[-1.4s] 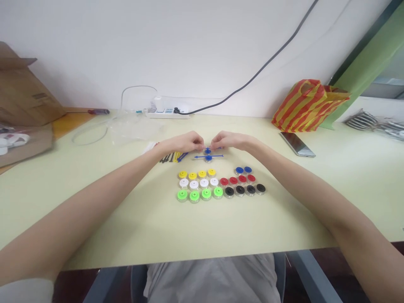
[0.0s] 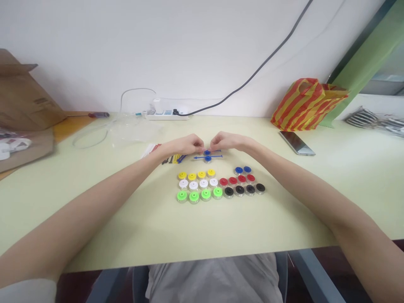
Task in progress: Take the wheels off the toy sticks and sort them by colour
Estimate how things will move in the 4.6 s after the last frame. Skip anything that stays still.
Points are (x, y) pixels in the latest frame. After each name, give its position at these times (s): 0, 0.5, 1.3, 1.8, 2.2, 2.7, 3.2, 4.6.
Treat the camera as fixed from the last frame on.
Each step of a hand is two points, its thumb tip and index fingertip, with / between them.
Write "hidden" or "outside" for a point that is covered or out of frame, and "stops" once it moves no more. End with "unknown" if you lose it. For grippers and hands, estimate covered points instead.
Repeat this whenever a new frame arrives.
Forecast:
blue wheel: (239, 170) (239, 170) (239, 170) (239, 170) (237, 164) (210, 143) (206, 145) (206, 145)
blue arrow stick: (182, 158) (182, 158) (182, 158) (182, 158) (182, 158) (182, 158) (182, 158) (199, 132)
left hand: (204, 152)/(198, 155) (207, 153)/(201, 155) (181, 143)/(184, 145) (171, 150)/(178, 151) (171, 150)/(178, 151) (172, 150)/(179, 152) (174, 153)/(181, 155) (196, 136)/(193, 140)
right hand: (212, 151)/(214, 154) (209, 152)/(213, 153) (229, 155)/(227, 156) (239, 169)/(241, 169) (239, 165)/(239, 166) (212, 143)/(210, 144) (202, 138)/(199, 139) (200, 136)/(200, 137)

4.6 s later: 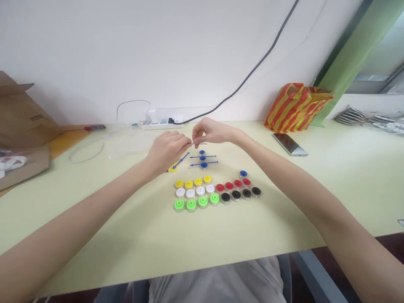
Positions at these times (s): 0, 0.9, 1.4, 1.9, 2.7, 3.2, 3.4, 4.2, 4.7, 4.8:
blue arrow stick: (192, 143) (200, 150) stops
left hand: (191, 145)/(188, 149) (203, 153)/(195, 154) (203, 154)/(196, 155) (204, 156)/(194, 156) (203, 157)/(196, 157) (200, 153)/(196, 156) (200, 153)/(196, 154) (200, 146)/(197, 147) (174, 150)/(178, 143) (167, 151)/(173, 148)
right hand: (195, 144)/(195, 145) (203, 150)/(207, 153) (204, 152)/(210, 153) (204, 153)/(210, 153) (205, 153)/(211, 154) (204, 153)/(209, 152) (204, 152)/(208, 152) (209, 142)/(210, 143) (210, 176)/(208, 179) (210, 177)/(209, 179)

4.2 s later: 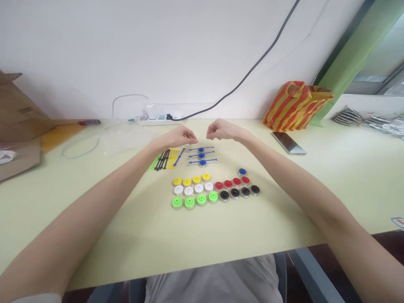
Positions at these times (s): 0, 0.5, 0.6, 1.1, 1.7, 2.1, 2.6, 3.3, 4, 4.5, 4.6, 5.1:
blue arrow stick: (179, 157) (179, 157) (179, 157) (179, 157) (179, 157) (179, 157) (179, 157) (178, 161) (177, 139) (171, 147) stops
left hand: (200, 143)/(196, 145) (172, 146)/(177, 140) (165, 148)/(171, 145) (167, 155)/(173, 159) (169, 158)/(180, 160) (164, 155)/(174, 156) (163, 154)/(172, 155) (163, 154)/(172, 156) (143, 145)/(154, 149) (152, 147)/(160, 152) (153, 148)/(161, 152) (155, 152)/(166, 150)
right hand: (209, 140)/(209, 141) (209, 174)/(207, 177) (209, 175)/(208, 177) (210, 176)/(210, 178) (214, 176)/(216, 178) (185, 151)/(183, 154) (182, 157)/(181, 155) (183, 158)/(180, 159) (180, 141)/(179, 139) (179, 149)/(177, 150) (181, 154)/(179, 155) (180, 157)/(177, 160)

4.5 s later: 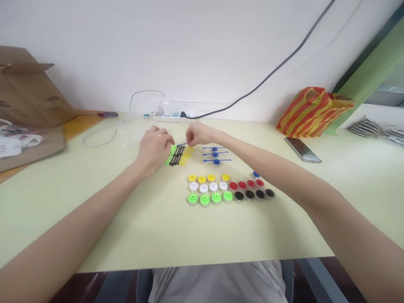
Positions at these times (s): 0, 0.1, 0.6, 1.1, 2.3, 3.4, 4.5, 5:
yellow wheel: (225, 178) (225, 178) (225, 178) (225, 178) (225, 178) (225, 178) (238, 149) (233, 148)
left hand: (167, 142)/(173, 147) (168, 142)/(174, 147) (169, 146)/(179, 146) (166, 144)/(176, 144) (166, 142)/(173, 144) (179, 145)/(186, 149) stops
right hand: (192, 146)/(189, 146) (193, 151)/(191, 152) (192, 154)/(189, 156) (192, 144)/(190, 146) (189, 143)/(188, 143) (226, 173)/(225, 175) (241, 150)/(240, 151) (225, 140)/(223, 142)

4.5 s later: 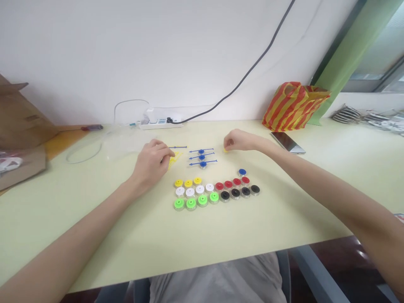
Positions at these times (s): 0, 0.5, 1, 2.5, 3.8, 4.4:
yellow arrow stick: hidden hidden hidden (207, 131) (222, 147) (222, 146)
left hand: (167, 154)/(175, 159) (165, 154)/(173, 158) (154, 149)/(161, 155) (204, 131)/(200, 142) (214, 145)/(214, 143) (213, 146)/(215, 144)
right hand: (229, 150)/(228, 152) (212, 142)/(210, 144) (180, 158)/(177, 160) (210, 132)/(208, 132) (222, 151)/(224, 150) (222, 150)/(224, 150)

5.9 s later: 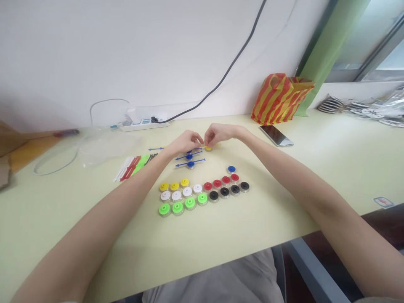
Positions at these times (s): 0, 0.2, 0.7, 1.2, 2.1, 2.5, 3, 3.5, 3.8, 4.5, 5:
yellow wheel: (184, 183) (184, 183) (184, 183) (184, 183) (185, 182) (210, 147) (210, 153) (210, 153) (210, 153) (210, 153) hidden
left hand: (201, 148)/(204, 146) (199, 143)/(202, 142) (183, 121)/(189, 123) (139, 155)/(148, 155) (150, 163)/(157, 165) (151, 163)/(158, 165) (153, 163)/(159, 166) (154, 164)/(160, 167) (154, 165)/(161, 168) (153, 165)/(161, 168) (139, 160)/(148, 160)
right hand: (210, 150)/(207, 147) (210, 150)/(207, 148) (211, 150)/(208, 148) (183, 163)/(181, 166) (191, 179)/(192, 177) (216, 151)/(216, 151) (214, 154)/(211, 153) (207, 146)/(204, 147) (201, 152)/(199, 153) (195, 158)/(197, 155) (165, 159)/(161, 160)

